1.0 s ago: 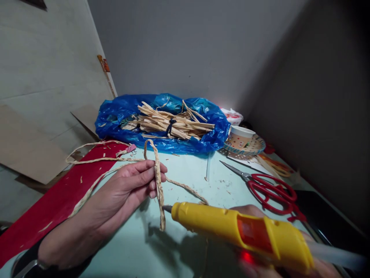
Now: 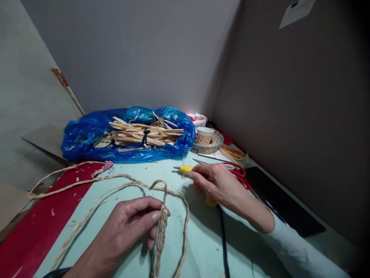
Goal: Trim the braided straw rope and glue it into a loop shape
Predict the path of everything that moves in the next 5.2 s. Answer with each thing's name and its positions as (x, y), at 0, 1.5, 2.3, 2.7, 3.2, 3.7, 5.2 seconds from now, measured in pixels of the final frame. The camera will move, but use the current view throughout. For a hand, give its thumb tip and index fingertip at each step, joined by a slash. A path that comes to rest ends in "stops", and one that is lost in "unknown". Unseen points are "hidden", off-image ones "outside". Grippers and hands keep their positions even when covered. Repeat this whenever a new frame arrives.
braided straw rope: (163, 220) (155, 213) (158, 210) (159, 214) (160, 215) (158, 207) hidden
left hand: (168, 208)/(169, 216) (158, 192)/(162, 192) (159, 202)/(157, 197) (155, 206)/(156, 200) (155, 202)/(158, 194) (147, 191)/(151, 188) unknown
right hand: (190, 172)/(197, 186) (176, 227)/(165, 226) (172, 242)/(157, 230) (179, 230)/(162, 221) (173, 223)/(162, 228) (177, 212)/(175, 212) (191, 245)/(195, 199)

